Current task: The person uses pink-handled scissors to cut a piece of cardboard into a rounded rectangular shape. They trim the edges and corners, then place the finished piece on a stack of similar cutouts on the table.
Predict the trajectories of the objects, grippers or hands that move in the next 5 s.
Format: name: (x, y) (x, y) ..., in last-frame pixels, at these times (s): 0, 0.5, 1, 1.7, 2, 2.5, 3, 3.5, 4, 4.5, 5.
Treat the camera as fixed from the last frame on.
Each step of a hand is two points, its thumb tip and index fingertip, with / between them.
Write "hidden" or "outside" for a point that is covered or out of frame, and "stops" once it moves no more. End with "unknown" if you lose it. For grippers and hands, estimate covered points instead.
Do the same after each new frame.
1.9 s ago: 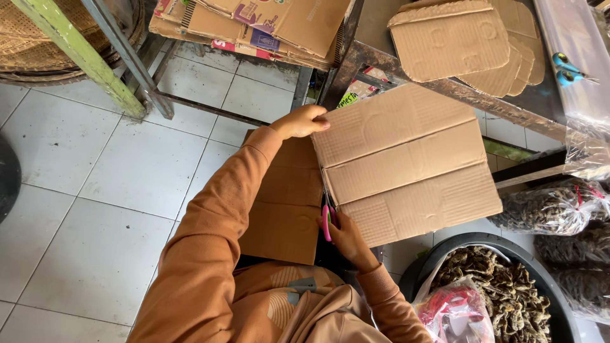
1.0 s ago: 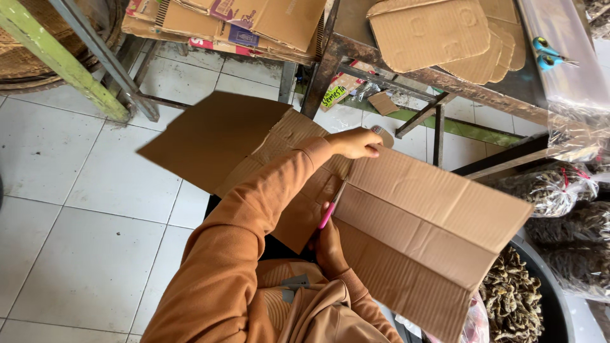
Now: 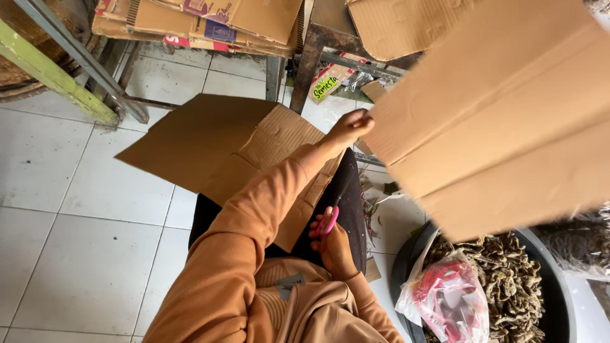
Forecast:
pink-handled scissors: (335, 210) (330, 197) (393, 202) (339, 169) (292, 170) (427, 199) (398, 200) (418, 196) (459, 190) (463, 192) (453, 199)
creased brown cardboard sheet: (496, 124) (281, 66) (240, 50) (279, 59) (240, 58) (315, 76) (331, 70) (319, 64) (347, 53) (394, 95) (368, 107)
flattened cardboard box with white printed side: (238, 157) (238, 157) (301, 204) (315, 241) (318, 226) (305, 341) stops
left hand: (375, 123)/(375, 124) (236, 150)/(237, 138) (196, 150)/(202, 144) (232, 161)/(242, 149) (212, 172)/(217, 161) (212, 166)/(222, 165) (266, 183)/(265, 167) (272, 179)/(271, 167) (276, 165)/(278, 157) (246, 138)/(249, 117) (206, 121)/(256, 95)
right hand: (330, 211)/(317, 218) (305, 202)/(306, 206) (379, 210)/(379, 199) (335, 172)/(351, 166) (267, 191)/(291, 173) (405, 201)/(400, 204) (367, 192)/(391, 186) (372, 194)/(391, 192) (433, 192)/(442, 202) (428, 189)/(437, 192) (408, 200)/(420, 189)

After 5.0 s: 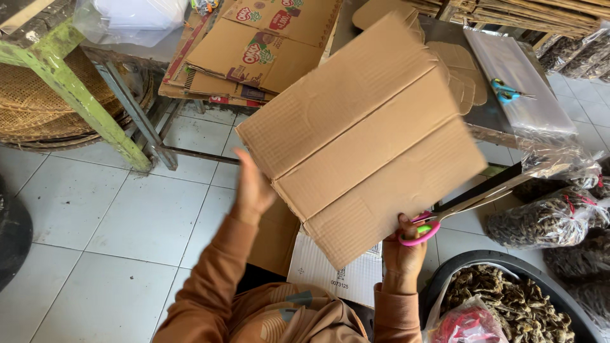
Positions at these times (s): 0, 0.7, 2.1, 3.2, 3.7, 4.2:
pink-handled scissors: (438, 218) (394, 245) (367, 236) (320, 225) (318, 213) (318, 211)
creased brown cardboard sheet: (362, 143) (248, 88) (296, 214) (330, 210) (324, 206) (323, 205)
rounded cardboard template: (390, 79) (390, 79) (286, 220) stops
left hand: (241, 150)/(277, 135) (188, 146)/(190, 130) (227, 196)/(236, 192) (281, 226)/(270, 212) (277, 218)/(272, 221) (281, 222)/(271, 214)
right hand: (401, 221)/(411, 212) (385, 254)/(378, 247) (345, 253)/(351, 244) (316, 241)/(325, 242) (315, 221)/(321, 218) (316, 220)/(323, 218)

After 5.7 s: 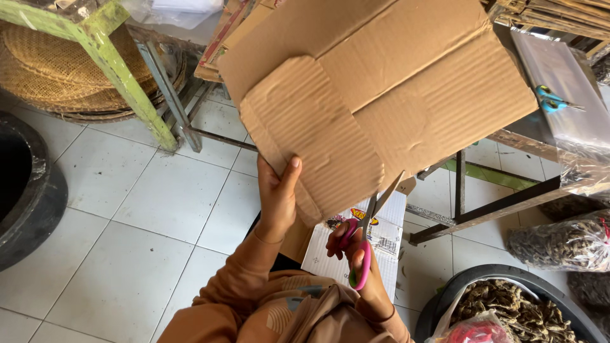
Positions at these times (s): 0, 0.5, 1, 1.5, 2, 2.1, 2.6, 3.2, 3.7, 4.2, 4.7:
pink-handled scissors: (365, 227) (375, 229) (381, 230) (382, 239) (383, 245) (383, 245) (384, 243) (383, 251) (382, 245) (389, 260) (388, 260)
creased brown cardboard sheet: (376, 81) (390, 86) (396, 82) (412, 102) (424, 111) (426, 112) (433, 118) (436, 132) (425, 121) (429, 131) (427, 151)
rounded cardboard template: (313, 138) (327, 153) (322, 150) (318, 151) (318, 156) (320, 157) (329, 164) (331, 172) (327, 165) (339, 173) (340, 197)
left hand: (295, 159)/(283, 139) (310, 177)/(297, 152) (306, 175)/(291, 145) (300, 177)/(285, 143) (301, 184)/(287, 144) (300, 184)/(287, 144) (308, 187)/(293, 143) (309, 193)/(295, 148) (307, 184)/(295, 143) (314, 191)/(305, 160) (317, 212)/(306, 175)
right hand: (366, 257)/(336, 237) (371, 256)/(346, 237) (381, 263)/(356, 243) (383, 276)/(359, 254) (384, 280)/(365, 260) (380, 276)/(366, 265) (378, 265)/(365, 261) (376, 271)/(365, 260) (391, 276)/(359, 253) (414, 282)/(366, 289) (380, 269)/(368, 260)

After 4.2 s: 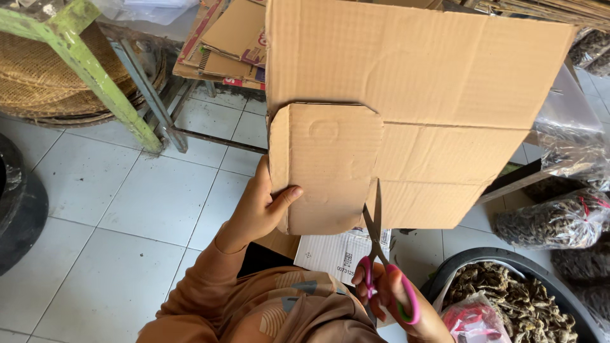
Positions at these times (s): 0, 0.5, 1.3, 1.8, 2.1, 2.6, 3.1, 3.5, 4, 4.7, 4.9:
pink-handled scissors: (377, 252) (376, 252) (382, 236) (388, 230) (397, 237) (389, 243) (380, 247) (363, 245) (371, 226) (392, 216) (391, 214)
creased brown cardboard sheet: (410, 124) (409, 144) (433, 153) (437, 166) (452, 182) (425, 175) (413, 189) (395, 181) (397, 191) (411, 188) (418, 183)
rounded cardboard template: (324, 169) (326, 192) (339, 204) (339, 210) (332, 218) (304, 205) (282, 199) (249, 187) (286, 181) (306, 183) (306, 187)
left hand: (300, 188)/(290, 157) (304, 209)/(291, 172) (312, 216)/(298, 167) (314, 219)/(307, 180) (300, 226)/(298, 187) (272, 207)/(274, 171) (259, 202)/(258, 167) (240, 175)/(250, 138) (271, 163)/(289, 133) (295, 168)/(321, 125) (294, 167)/(322, 134)
right hand: (402, 273)/(356, 283) (368, 262)/(357, 254) (374, 255)/(365, 254) (378, 245)/(372, 248) (398, 263)/(382, 251) (386, 269)/(378, 266) (404, 266)/(359, 262) (393, 267)/(346, 274) (390, 243)/(353, 245) (395, 227)/(376, 243) (403, 229)/(380, 237)

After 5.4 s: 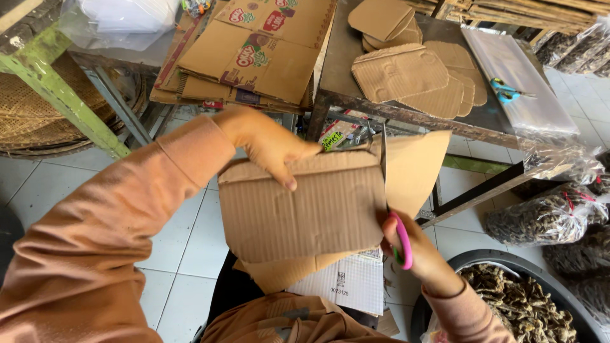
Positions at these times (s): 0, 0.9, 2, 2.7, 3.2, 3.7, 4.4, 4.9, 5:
pink-handled scissors: (392, 215) (402, 241) (452, 274) (417, 256) (422, 276) (394, 257) (409, 268) (419, 249) (420, 266)
creased brown cardboard sheet: (408, 186) (302, 250) (302, 250) (317, 228) (385, 191) (373, 199) (382, 195) (358, 160) (333, 139)
rounded cardboard template: (303, 207) (358, 219) (407, 248) (371, 253) (388, 250) (368, 252) (384, 259) (371, 234) (344, 212)
rounded cardboard cutout with a crease: hidden (337, 172) (398, 86) stops
left hand: (290, 195)/(317, 156) (338, 224)/(327, 188) (391, 180)/(388, 152) (295, 210)/(290, 209) (347, 219)/(344, 218) (351, 241)/(343, 239) (370, 257)/(367, 248) (347, 247)/(346, 239) (327, 226)/(329, 222)
right hand: (390, 224)/(381, 237) (379, 252)/(379, 245) (422, 277)/(427, 272) (395, 270)/(397, 263) (407, 270)/(409, 266) (379, 264)/(394, 276) (394, 278)/(404, 277) (394, 259)/(415, 250) (409, 269)/(422, 257)

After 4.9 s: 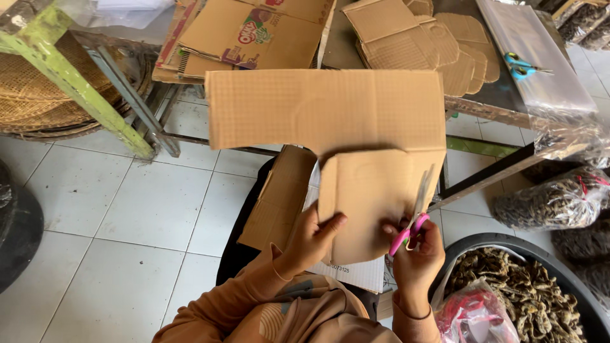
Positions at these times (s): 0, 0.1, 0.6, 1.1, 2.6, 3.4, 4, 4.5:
pink-handled scissors: (415, 219) (415, 235) (376, 222) (376, 222) (418, 218) (414, 214) (374, 229) (375, 233)
creased brown cardboard sheet: (353, 129) (325, 105) (304, 86) (310, 86) (322, 95) (323, 94) (321, 100) (318, 100)
rounded cardboard template: (367, 205) (339, 182) (305, 141) (310, 145) (327, 151) (330, 155) (318, 156) (316, 156)
left hand: (342, 217)/(341, 211) (321, 197)/(324, 193) (281, 158)/(286, 141) (284, 165)/(287, 146) (302, 167)/(304, 151) (308, 172)/(311, 171) (290, 168)/(295, 152) (290, 172)/(291, 154)
right hand: (390, 229)/(411, 220) (402, 237)/(417, 226) (368, 258)/(348, 228) (370, 255)/(355, 225) (372, 216)/(384, 204) (390, 225)/(382, 209) (363, 262)/(349, 231) (366, 258)/(356, 240)

